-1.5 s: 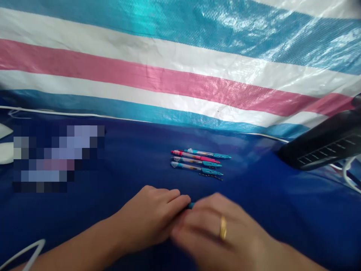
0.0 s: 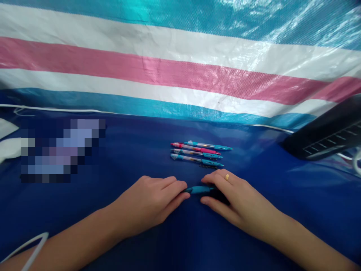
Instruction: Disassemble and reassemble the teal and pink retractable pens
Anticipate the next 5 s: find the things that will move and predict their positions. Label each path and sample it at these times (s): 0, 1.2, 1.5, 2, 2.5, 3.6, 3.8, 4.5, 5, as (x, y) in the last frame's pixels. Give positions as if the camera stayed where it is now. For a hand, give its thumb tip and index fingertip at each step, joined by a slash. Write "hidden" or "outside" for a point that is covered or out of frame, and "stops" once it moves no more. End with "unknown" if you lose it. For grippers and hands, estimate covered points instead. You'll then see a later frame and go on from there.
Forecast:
teal retractable pen (barrel with refill): (186, 190) (181, 181) (184, 182) (183, 183) (183, 183) (185, 193) (185, 198) (186, 198) (189, 195)
teal pen grip section: (200, 190) (223, 180) (219, 174) (224, 177) stops
small metal pen spring: hidden hidden hidden hidden hidden (214, 197) (214, 198) (212, 199) (206, 194)
left hand: (188, 195)/(185, 191) (173, 184)/(174, 186) (177, 185)/(178, 183) (180, 185)/(172, 190) (180, 186)/(173, 190) (181, 196)/(171, 199) (183, 199)/(171, 202) (184, 199)/(171, 203) (187, 198)/(180, 197)
right hand: (204, 198)/(202, 189) (227, 183)/(225, 182) (224, 174)/(223, 174) (226, 171)/(221, 172) (224, 170)/(220, 172) (223, 203)/(225, 210) (223, 203)/(225, 209) (219, 202)/(220, 209) (211, 196)/(211, 203)

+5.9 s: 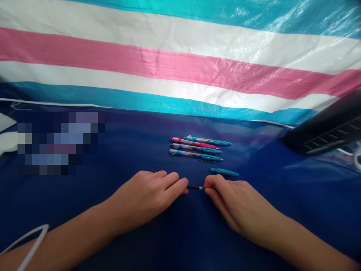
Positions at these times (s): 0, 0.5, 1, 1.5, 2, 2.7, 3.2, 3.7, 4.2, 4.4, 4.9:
teal retractable pen (barrel with refill): (191, 187) (189, 185) (188, 186) (188, 187) (187, 186) (190, 189) (190, 195) (185, 187) (189, 193) (189, 187) (188, 187)
teal pen grip section: (224, 172) (227, 171) (217, 178) (220, 186) (220, 187) (209, 190) (204, 194) (198, 188) (197, 193) (201, 187) (197, 187)
left hand: (184, 188)/(180, 190) (184, 187)/(178, 188) (183, 187)/(178, 189) (182, 188)/(178, 190) (182, 189)/(179, 189) (185, 190)/(181, 190) (188, 199)/(194, 187) (185, 193)/(188, 181) (181, 193)/(194, 183) (185, 191)/(190, 181) (185, 192)/(188, 182)
right hand: (210, 189)/(207, 194) (221, 170)/(220, 167) (218, 182)/(216, 183) (213, 191)/(202, 189) (214, 193)/(202, 190) (213, 195)/(195, 177) (200, 199)/(200, 199) (209, 191)/(201, 189) (205, 191)/(211, 211) (202, 195)/(201, 195) (204, 191)/(204, 196)

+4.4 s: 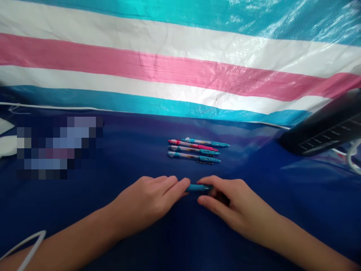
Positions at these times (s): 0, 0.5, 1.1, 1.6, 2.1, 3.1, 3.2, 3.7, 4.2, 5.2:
right hand: (199, 196)/(199, 196) (202, 192)/(202, 198) (204, 192)/(201, 194) (205, 190)/(206, 201) (202, 193)/(200, 192) (203, 192)/(202, 197) (203, 192)/(206, 203) (205, 190)/(204, 196) (204, 191)/(204, 196) (204, 195)/(203, 197)

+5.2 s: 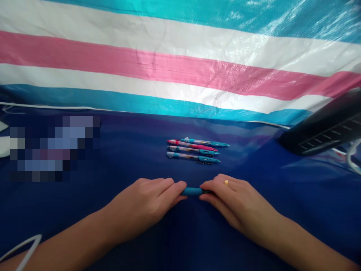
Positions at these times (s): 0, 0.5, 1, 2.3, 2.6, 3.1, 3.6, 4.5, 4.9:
teal retractable pen (barrel with refill): (183, 191) (183, 191) (185, 196) (190, 198) (188, 193) (187, 195) (184, 180) (183, 180) (184, 176)
teal pen grip section: (195, 191) (195, 191) (195, 196) (196, 197) (199, 193) (199, 195) (201, 183) (202, 185) (203, 178)
left hand: (183, 198)/(186, 186) (182, 198)/(187, 184) (184, 200)/(189, 185) (183, 201)/(197, 185) (185, 199)/(194, 182) (180, 199)/(191, 186) (180, 180)/(180, 172) (179, 182)/(176, 180) (177, 179)/(176, 168)
right hand: (204, 197)/(203, 198) (204, 196)/(203, 199) (202, 196)/(221, 217) (203, 192)/(214, 215) (203, 197)/(207, 206) (202, 199)/(211, 210) (208, 189)/(214, 200) (204, 197)/(219, 208) (211, 184)/(212, 188)

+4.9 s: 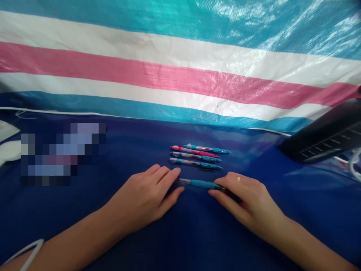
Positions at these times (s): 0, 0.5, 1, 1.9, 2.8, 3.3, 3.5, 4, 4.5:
teal retractable pen (barrel with refill): (187, 182) (198, 157) (217, 144) (209, 145) stops
teal pen grip section: (205, 184) (219, 159) (230, 145) (223, 148) stops
teal retractable pen: (196, 163) (196, 163) (196, 163) (193, 165) (194, 168) (188, 186) (189, 188) (192, 193) (191, 197)
left hand: (180, 185)/(179, 174) (171, 171)/(175, 151) (168, 173)/(175, 160) (169, 171)/(176, 161) (170, 171)/(174, 168) (178, 188)/(179, 189) (181, 190)/(177, 190) (188, 199)/(180, 195) (188, 202)/(179, 201)
right hand: (213, 191)/(215, 195) (231, 164)/(223, 157) (239, 148)/(232, 145) (218, 172)/(211, 167) (220, 173)/(214, 169) (210, 190)/(203, 187) (208, 194)/(200, 185) (211, 197)/(206, 194) (205, 202)/(199, 199)

